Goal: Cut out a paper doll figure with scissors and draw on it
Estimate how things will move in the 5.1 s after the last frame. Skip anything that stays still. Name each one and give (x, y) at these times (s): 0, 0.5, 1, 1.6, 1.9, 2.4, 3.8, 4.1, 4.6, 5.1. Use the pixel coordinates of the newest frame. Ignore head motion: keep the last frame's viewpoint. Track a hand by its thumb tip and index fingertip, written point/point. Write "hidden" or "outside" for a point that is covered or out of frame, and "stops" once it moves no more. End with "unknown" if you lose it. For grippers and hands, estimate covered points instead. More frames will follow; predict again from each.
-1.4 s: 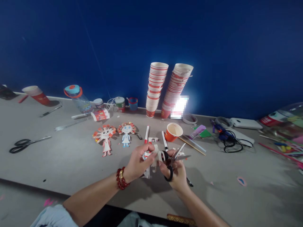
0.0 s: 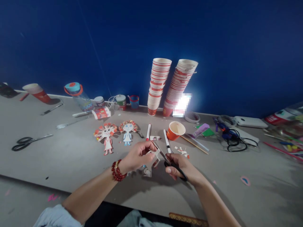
black-handled scissors: (168, 163) (169, 163) (169, 162) (169, 156) (174, 153) (171, 152) (167, 161) stops
plain white paper doll body cutout: (153, 158) (153, 158) (154, 158) (154, 153) (145, 144) (139, 134) (153, 158) stops
left hand: (155, 156)/(153, 155) (154, 155)/(154, 154) (153, 155)/(154, 154) (155, 149)/(152, 150) (143, 137)/(139, 139) (138, 130)/(135, 133) (156, 152)/(150, 152) stops
right hand: (165, 169)/(170, 168) (165, 170)/(173, 167) (165, 170)/(175, 167) (164, 163)/(169, 162) (169, 155)/(170, 158) (164, 153)/(169, 156) (162, 168)/(169, 168) (160, 170)/(169, 167) (161, 169)/(172, 165) (161, 170)/(175, 165)

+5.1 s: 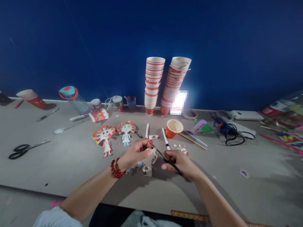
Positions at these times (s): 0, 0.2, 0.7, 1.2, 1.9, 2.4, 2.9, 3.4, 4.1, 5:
black-handled scissors: (166, 159) (166, 160) (167, 156) (173, 152) (172, 151) (165, 155) stops
plain white paper doll body cutout: (151, 157) (152, 157) (152, 154) (158, 158) (160, 159) (154, 157) (151, 155) stops
left hand: (154, 152)/(150, 152) (155, 153)/(153, 151) (154, 149)/(151, 150) (160, 155)/(154, 157) (161, 154)/(158, 157) (158, 151)/(156, 152) (154, 150)/(155, 148) (155, 150)/(155, 148) stops
right hand: (160, 168)/(174, 163) (160, 169)/(175, 162) (162, 162)/(166, 161) (163, 156)/(165, 151) (161, 158)/(165, 151) (160, 162)/(162, 159) (161, 165)/(166, 163) (160, 165)/(169, 162) (160, 164)/(170, 161) (159, 162)/(168, 162)

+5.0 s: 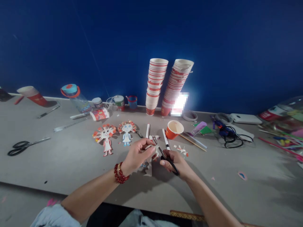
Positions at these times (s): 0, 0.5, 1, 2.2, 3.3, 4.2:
black-handled scissors: (164, 156) (164, 155) (172, 152) (177, 151) (177, 147) (165, 163)
plain white paper doll body cutout: (154, 153) (154, 153) (154, 156) (160, 157) (155, 150) (149, 141)
left hand: (157, 148)/(155, 146) (156, 147)/(155, 147) (158, 150)/(155, 152) (158, 151)/(155, 155) (154, 146)/(150, 150) (147, 137)/(144, 137)
right hand: (160, 161)/(168, 162) (160, 159)/(168, 160) (160, 156)/(165, 149) (163, 155)/(168, 150) (165, 149)/(170, 150) (165, 168)/(169, 159)

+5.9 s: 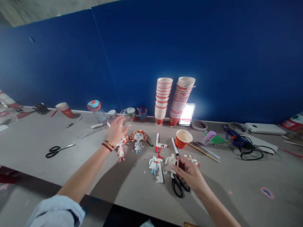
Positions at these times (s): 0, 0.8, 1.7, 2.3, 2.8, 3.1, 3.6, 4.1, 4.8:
plain white paper doll body cutout: (171, 164) (171, 167) (163, 203) (167, 205) (176, 188) (174, 190) (166, 176) stops
cut-open red and white paper cup: (114, 125) hidden (154, 185) (174, 206) (178, 183) (176, 183) (174, 191) stops
blue-outlined paper doll body scrap: (154, 165) (154, 165) (154, 165) (154, 165) (152, 159) (150, 161) stops
right hand: (170, 165)/(174, 169) (171, 166)/(177, 171) (168, 201)/(168, 201) (169, 202)/(169, 202) (178, 184)/(175, 184) (174, 186)/(176, 187) (168, 179)/(168, 172) (168, 177)/(167, 172) (172, 177)/(174, 181)

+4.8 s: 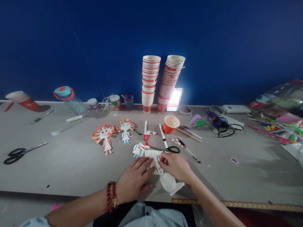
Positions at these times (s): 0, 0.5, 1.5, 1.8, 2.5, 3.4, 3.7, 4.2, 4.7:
blue paper doll with red fringed head: (125, 129) (125, 129) (125, 129) (125, 129) (125, 129) (125, 129) (125, 129) (125, 129) (149, 152)
right hand: (161, 161)/(163, 164) (162, 164)/(160, 160) (162, 166)/(160, 161) (162, 165)/(160, 161) (162, 165)/(160, 162) (161, 162)/(160, 157) (148, 149)/(149, 146) (129, 135)/(127, 132) (156, 153)/(154, 151)

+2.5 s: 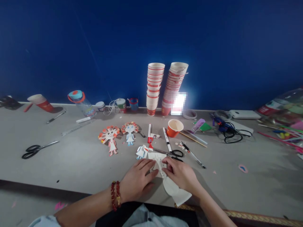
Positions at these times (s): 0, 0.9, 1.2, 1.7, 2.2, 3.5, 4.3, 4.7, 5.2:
plain white paper doll body cutout: (159, 165) (159, 165) (158, 166) (157, 165) hidden hidden (162, 169) (160, 162) (157, 159)
blue paper doll with red fringed head: (130, 132) (130, 132) (130, 132) (129, 131) (153, 154) (157, 154) (152, 157) (147, 149) (143, 145)
left hand: (152, 184)/(159, 172) (151, 182)/(158, 172) (154, 184)/(159, 173) (155, 185)/(159, 173) (154, 185)/(158, 173) (147, 147)/(145, 141) (146, 146)/(144, 143) (141, 140)/(139, 134) (138, 137)/(136, 133)
right hand: (165, 169)/(163, 165) (164, 165)/(163, 160) (152, 151)/(152, 148) (133, 137)/(131, 134) (159, 155)/(157, 153) (162, 157)/(162, 157) (164, 160)/(164, 162) (156, 164)/(161, 160) (157, 162)/(160, 156)

